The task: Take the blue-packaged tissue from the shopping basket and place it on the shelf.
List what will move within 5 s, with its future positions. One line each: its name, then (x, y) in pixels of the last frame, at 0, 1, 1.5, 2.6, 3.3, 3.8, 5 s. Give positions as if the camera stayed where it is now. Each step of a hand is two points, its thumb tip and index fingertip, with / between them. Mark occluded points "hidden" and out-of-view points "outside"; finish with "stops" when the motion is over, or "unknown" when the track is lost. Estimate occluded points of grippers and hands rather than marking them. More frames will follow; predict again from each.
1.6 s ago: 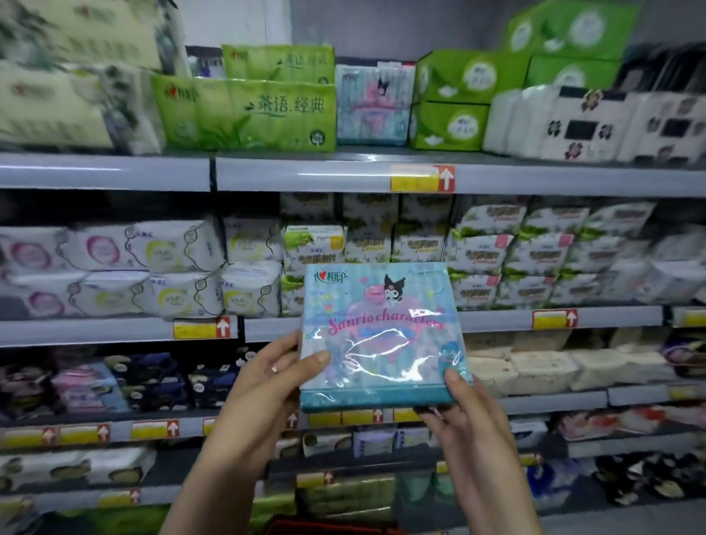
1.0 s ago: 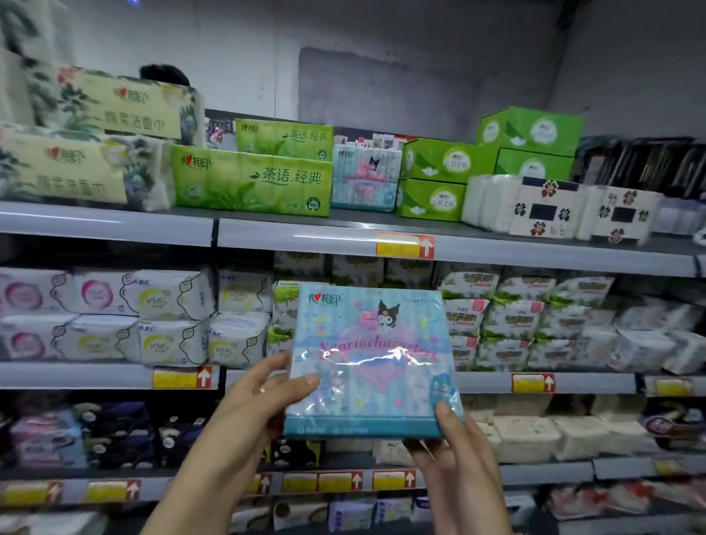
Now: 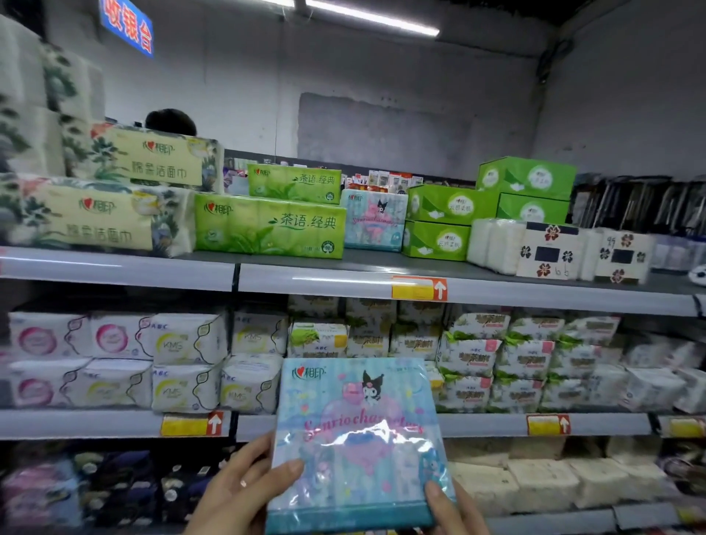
blue Sanrio tissue pack: (359, 443) (328, 455) (329, 416) (449, 266) (429, 201) (399, 176) (376, 203)
left hand: (315, 476)/(308, 431) (251, 494)/(263, 452) (249, 461)/(263, 415) (429, 285)/(392, 262) (398, 210)/(394, 194) (368, 183)/(366, 178) (359, 194)/(350, 188)
right hand: (390, 498)/(432, 443) (379, 528)/(392, 488) (376, 487)/(387, 460) (490, 301)/(481, 286) (448, 227)/(448, 219) (413, 203)/(417, 197) (395, 218)/(407, 199)

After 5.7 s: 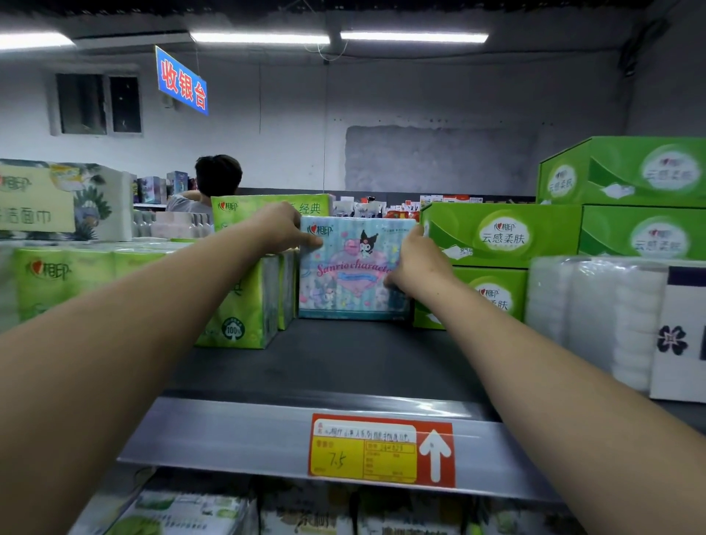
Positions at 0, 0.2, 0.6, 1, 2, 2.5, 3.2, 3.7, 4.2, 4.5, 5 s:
left hand: (324, 240)/(297, 244) (321, 244)/(306, 242) (305, 193)/(297, 189) (281, 165)/(282, 162) (140, 257)/(135, 244) outside outside outside outside outside outside
right hand: (391, 277)/(419, 224) (391, 276)/(422, 213) (393, 246)/(402, 207) (431, 202)/(422, 195) (394, 264)/(384, 263) outside outside outside outside outside outside

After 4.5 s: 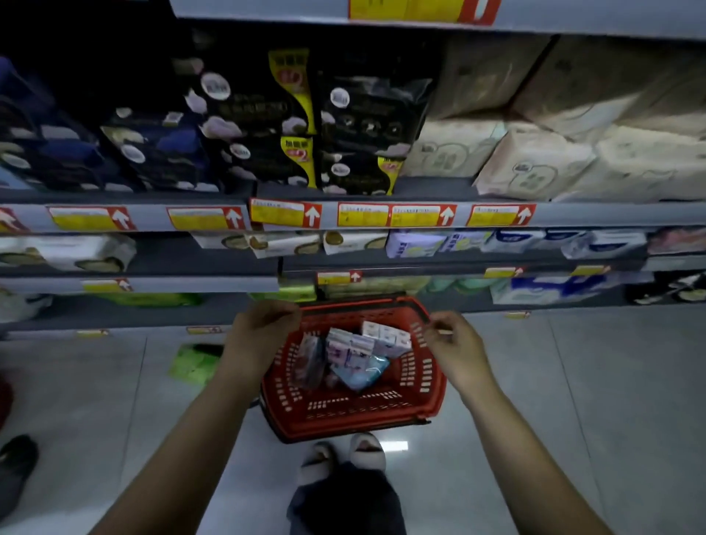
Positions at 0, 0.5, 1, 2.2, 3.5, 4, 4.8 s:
blue Sanrio tissue pack: (350, 350) (350, 350) (350, 350) (340, 349) (356, 362) (392, 485) hidden
left hand: (300, 314)/(303, 314) (323, 348)/(321, 345) (314, 370)/(316, 367) (316, 387)/(320, 385) (293, 384)/(300, 384) (279, 369)/(285, 364) unknown
right hand: (425, 330)/(423, 323) (397, 353)/(394, 343) (376, 363)/(380, 344) (365, 368)/(368, 354) (406, 406)/(399, 365) (435, 397)/(436, 361) unknown

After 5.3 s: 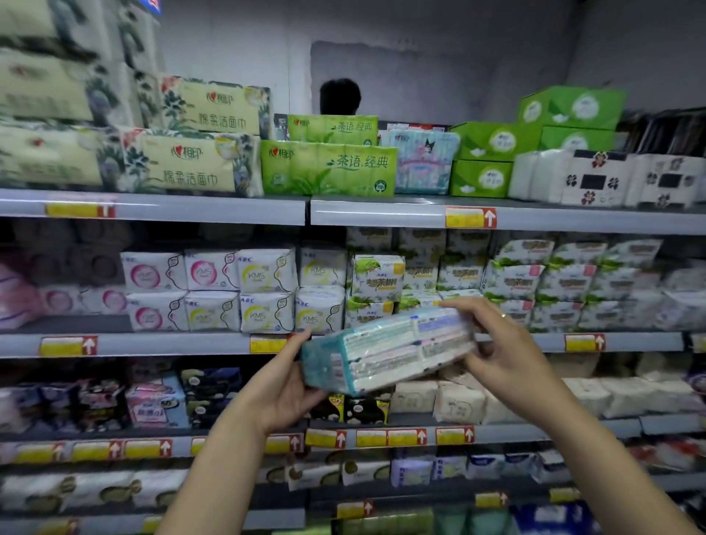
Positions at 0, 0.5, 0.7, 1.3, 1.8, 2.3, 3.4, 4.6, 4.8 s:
blue Sanrio tissue pack: (388, 351) (423, 283) (418, 256) (410, 242) (407, 235) (392, 244) (520, 205) (477, 112) (467, 113)
left hand: (315, 333)/(339, 342) (341, 282)/(361, 292) (356, 260)/(363, 275) (353, 262)/(340, 260) (359, 290)/(336, 257) (340, 305)/(325, 267) (491, 249)/(449, 224) (432, 136)/(432, 132) (424, 129)/(421, 129)
right hand: (449, 347)/(435, 307) (489, 289)/(494, 226) (506, 268)/(534, 208) (513, 260)/(459, 258) (465, 271)/(461, 249) (463, 294)/(449, 256) (572, 243)/(537, 219) (498, 138)/(503, 119) (487, 140)/(490, 121)

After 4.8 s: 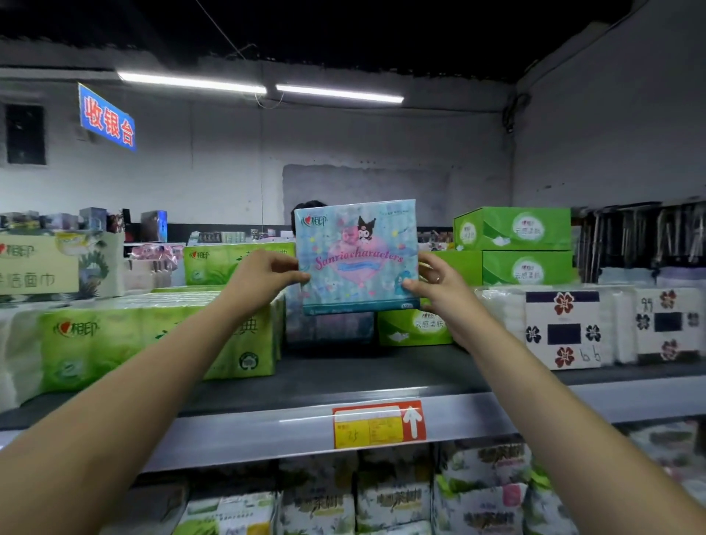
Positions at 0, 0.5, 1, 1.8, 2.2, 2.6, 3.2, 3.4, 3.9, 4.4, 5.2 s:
blue Sanrio tissue pack: (359, 257) (342, 263) (331, 283) (331, 309) stops
left hand: (309, 275)/(309, 273) (296, 271)/(296, 270) (292, 281)/(286, 286) (295, 306)/(275, 299) (301, 294)/(278, 272) (296, 257)/(275, 260) (281, 243)/(276, 248) (270, 253)/(268, 257) (270, 332)/(267, 323) (215, 437)/(240, 448) outside
right hand: (402, 284)/(405, 257) (376, 289)/(379, 268) (368, 303)/(369, 286) (368, 326)/(371, 306) (359, 322)/(372, 308) (383, 276)/(406, 275) (382, 279)/(406, 270) (397, 261)/(418, 262) (398, 339)/(406, 351) (436, 446)/(432, 447) outside

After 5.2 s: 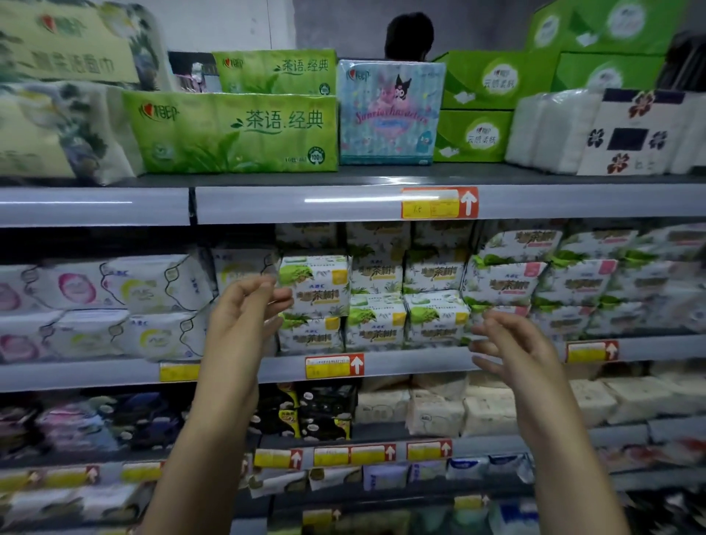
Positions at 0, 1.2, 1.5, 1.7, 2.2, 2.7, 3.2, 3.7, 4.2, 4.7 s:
left hand: (266, 281)/(281, 281) (265, 462)/(267, 462) (278, 508)/(284, 510) outside outside outside outside outside outside outside
right hand: (487, 318)/(479, 315) (374, 466)/(368, 464) (374, 494)/(368, 490) (374, 534)/(368, 530) outside outside outside outside outside outside

